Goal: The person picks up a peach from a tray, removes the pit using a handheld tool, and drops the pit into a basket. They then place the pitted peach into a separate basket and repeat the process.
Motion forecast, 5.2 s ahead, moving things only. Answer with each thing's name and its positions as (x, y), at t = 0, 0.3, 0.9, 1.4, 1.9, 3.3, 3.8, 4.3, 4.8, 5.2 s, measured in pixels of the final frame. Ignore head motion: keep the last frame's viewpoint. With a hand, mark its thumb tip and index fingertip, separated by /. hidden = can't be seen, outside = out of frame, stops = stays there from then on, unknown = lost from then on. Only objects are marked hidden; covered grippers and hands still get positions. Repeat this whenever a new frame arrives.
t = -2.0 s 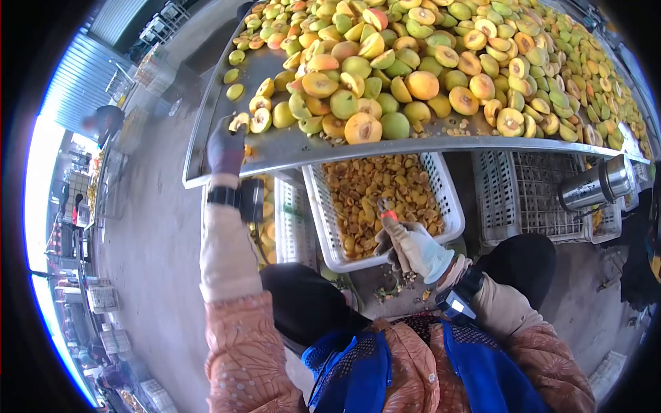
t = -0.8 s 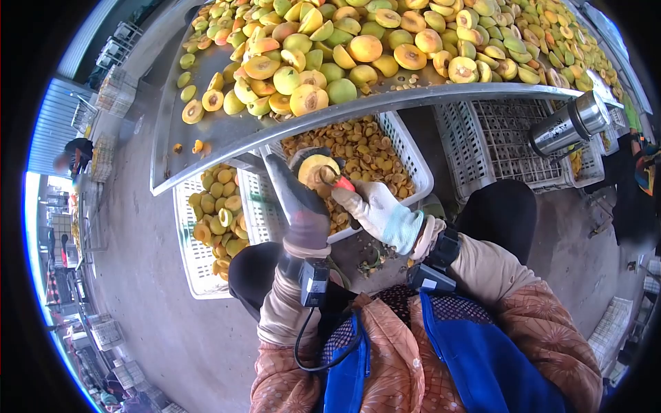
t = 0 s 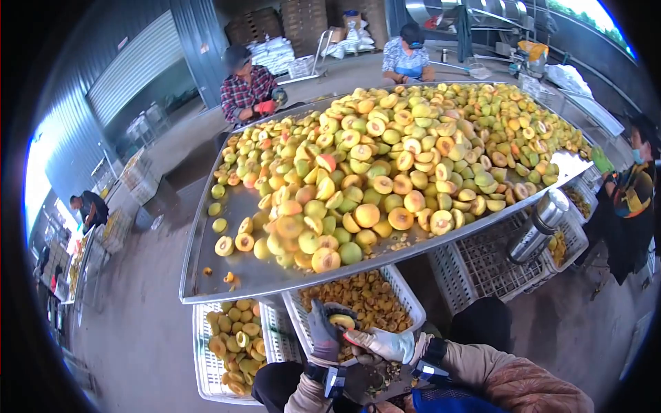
red-handled pitting tool: (344, 331) (352, 346) (360, 321) (352, 323) (348, 323) (349, 323) (345, 331) (354, 325) (380, 327) (396, 327)
yellow peach half: (223, 246) (223, 246) (223, 246) (223, 246) (255, 277) (338, 311) (343, 317) (293, 315) hidden hidden
orange-yellow peach half: (325, 260) (325, 260) (325, 260) (325, 260) (325, 260) (325, 260) (325, 260) (325, 260) (327, 257) (307, 267)
peach pit: hidden hidden hidden hidden (255, 279) (341, 316) (342, 321) (347, 317) (370, 322) hidden
left hand: (313, 300)/(344, 312) (318, 308)/(349, 315) (251, 316)/(251, 309) (222, 246)/(208, 238) (254, 277)/(251, 265) (317, 305)/(327, 299) (315, 295)/(339, 301) (280, 315)/(287, 307) (330, 259)/(309, 258) (313, 274)/(307, 265)
right hand: (348, 334)/(355, 355) (353, 337)/(362, 361) (356, 331)/(363, 336) (347, 332)/(359, 329) (345, 332)/(348, 328) (343, 327)/(351, 342) (348, 328)/(357, 353) (344, 338)/(352, 336) (379, 330)/(391, 328) (396, 336)/(407, 335)

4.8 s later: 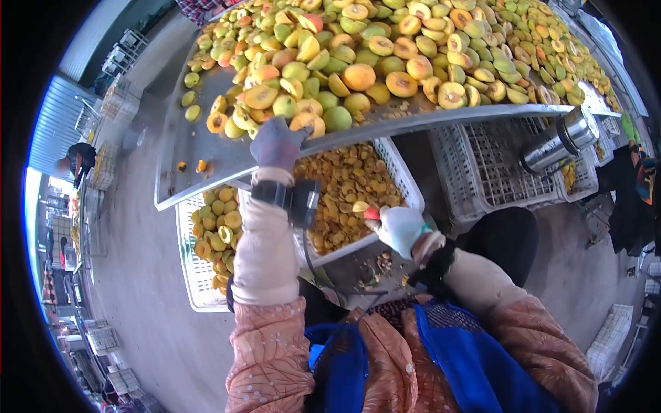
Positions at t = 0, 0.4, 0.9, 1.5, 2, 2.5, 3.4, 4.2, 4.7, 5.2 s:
red-handled pitting tool: (371, 215) (390, 217) (353, 218) (344, 225) (343, 231) (340, 244) (363, 212) (372, 203) (354, 211) (353, 209)
orange-yellow peach half: (308, 126) (278, 136) (325, 211) (330, 210) (334, 213) (331, 222) hidden hidden hidden hidden
yellow peach half: (282, 129) (282, 129) (282, 129) (282, 129) (282, 129) (282, 129) hidden (305, 179) (330, 198) (336, 200)
left hand: (310, 127)/(284, 128) (283, 144)/(278, 135) (295, 201)/(322, 187) (296, 206)/(318, 195) (306, 202)/(302, 193) (289, 211)/(323, 204) (248, 131)/(239, 143) (285, 175)/(309, 167) (305, 182)/(328, 174) (336, 191)/(344, 180)
right hand: (370, 218)/(384, 217) (390, 227)/(403, 227) (349, 230)/(360, 228) (338, 236)/(344, 240) (344, 232)/(351, 259) (346, 233)/(351, 266) (359, 223)/(361, 239) (366, 217)/(368, 207) (348, 222)/(359, 224) (346, 217)/(357, 223)

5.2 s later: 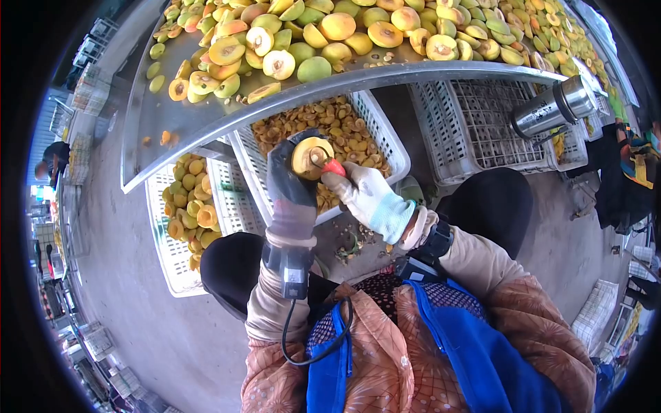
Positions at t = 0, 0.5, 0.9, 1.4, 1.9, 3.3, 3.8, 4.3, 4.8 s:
red-handled pitting tool: (332, 167) (325, 175) (316, 172) (315, 192) (319, 219) (331, 168) (324, 170) (316, 186) (315, 214)
yellow peach half: (312, 158) (310, 161) (303, 160) (302, 170) (302, 179) hidden hidden hidden hidden
yellow peach half: (203, 83) (203, 83) (203, 83) (203, 83) (203, 83) (302, 157) (303, 158) (309, 166) (309, 185)
left hand: (311, 145)/(320, 134) (267, 152)/(303, 145) (264, 147)/(292, 139) (261, 155)/(303, 154) (251, 171)/(288, 166) (293, 145)/(307, 132) (270, 136)/(304, 131) (269, 142)/(312, 150) (276, 149)/(315, 159)
right hand: (324, 177)/(337, 184) (315, 185)/(327, 189) (307, 179)/(315, 186) (314, 185)/(333, 221) (324, 204)/(343, 247) (325, 183)/(332, 183) (314, 179)/(329, 192) (317, 184)/(335, 218) (319, 197)/(334, 238)

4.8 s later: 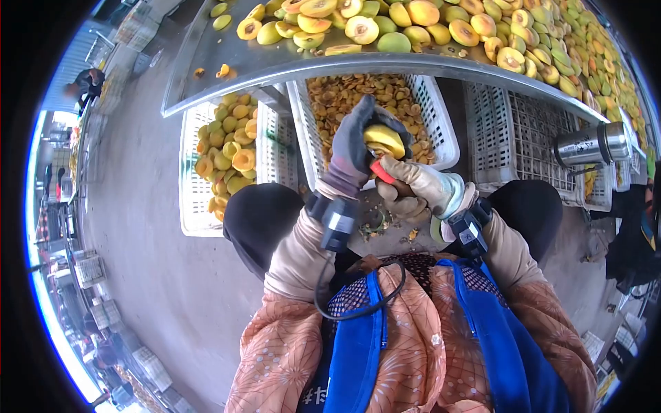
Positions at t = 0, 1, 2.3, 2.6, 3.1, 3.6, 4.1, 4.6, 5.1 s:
red-handled pitting tool: (380, 169) (416, 122) (391, 139) (388, 139) (383, 146) (381, 153) (386, 148) (375, 155) (366, 161)
yellow-green peach half: (343, 50) (308, 51) (367, 129) (364, 131) (363, 137) (369, 142) (378, 133) (367, 151) (329, 137)
peach pit: hidden hidden (378, 130) (374, 132) (373, 141) hidden hidden hidden (350, 155)
left hand: (361, 97)/(393, 119) (303, 43)/(310, 43) (341, 102)/(371, 101) (339, 104)/(364, 104) (336, 114)/(365, 115) (352, 111)/(377, 126) (309, 115)/(360, 100) (360, 108)/(373, 126) (304, 108)/(320, 117)
right hand: (389, 153)/(392, 198) (416, 122)/(401, 147) (384, 147)/(390, 150) (381, 146)/(392, 150) (376, 150)/(378, 156) (375, 163)/(385, 167) (393, 144)/(388, 180) (372, 166)/(364, 172) (362, 173)/(383, 170)

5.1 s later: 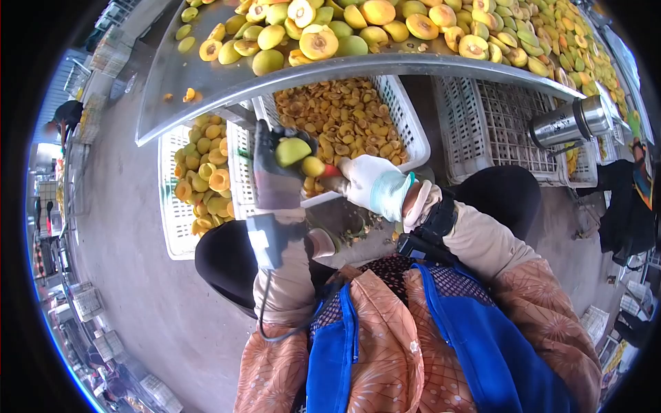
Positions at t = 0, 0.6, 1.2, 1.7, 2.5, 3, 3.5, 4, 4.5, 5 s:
red-handled pitting tool: (329, 170) (394, 110) (377, 102) (346, 124) (341, 139) (342, 146) (362, 114) (367, 99) (342, 125) (338, 132)
orange-yellow peach half: (318, 42) (320, 43) (308, 106) (323, 117) (327, 124) (337, 123) hidden hidden hidden hidden
yellow peach half: hidden hidden (308, 51) (308, 51) (308, 51) (308, 51) (308, 51) (303, 36) (318, 117) (318, 121)
left hand: (262, 126)/(278, 133) (313, 38)/(283, 45) (308, 93)/(313, 88) (285, 94)/(324, 89) (289, 102)/(326, 103) (295, 98)/(336, 105) (178, 126)/(204, 103) (309, 32)/(299, 26) (265, 99)/(313, 92) (285, 106)/(312, 98)
right hand: (326, 183)/(349, 177) (395, 120)/(410, 121) (371, 115)/(377, 116) (341, 135)/(352, 136) (332, 142)/(341, 163) (347, 131)/(353, 168) (359, 113)/(356, 143) (361, 98)/(356, 113) (335, 135)/(344, 140) (326, 139)/(344, 145)

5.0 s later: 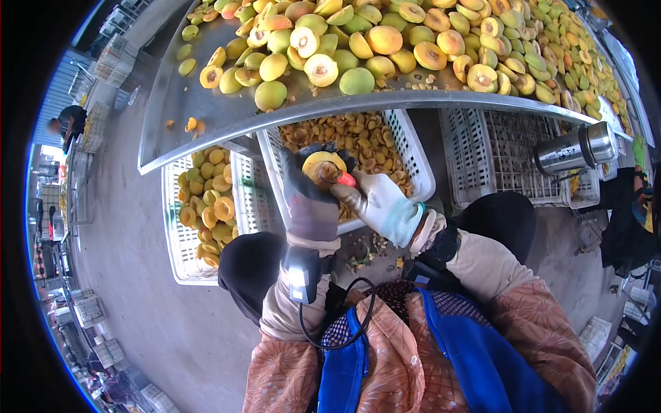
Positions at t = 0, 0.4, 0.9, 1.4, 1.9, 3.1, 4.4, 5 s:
red-handled pitting tool: (345, 180) (346, 182) (343, 185) (346, 204) (358, 178) (351, 171) (336, 197) (360, 171)
yellow-green peach half: (271, 95) (271, 95) (271, 95) (271, 95) (271, 95) (320, 166) (324, 178) (179, 186)
left hand: (291, 154)/(318, 143) (293, 149)/(318, 147) (296, 158)/(311, 156) (288, 151)/(323, 150) (182, 186)/(201, 163) (323, 158)/(310, 136) (278, 153)/(314, 157) (185, 176)/(184, 180)
right hand: (334, 190)/(351, 191) (333, 192)/(346, 191) (334, 188)/(341, 203) (349, 186)/(363, 225) (356, 188)/(368, 185) (344, 183)/(352, 182) (335, 201)/(334, 220) (354, 182)/(373, 182)

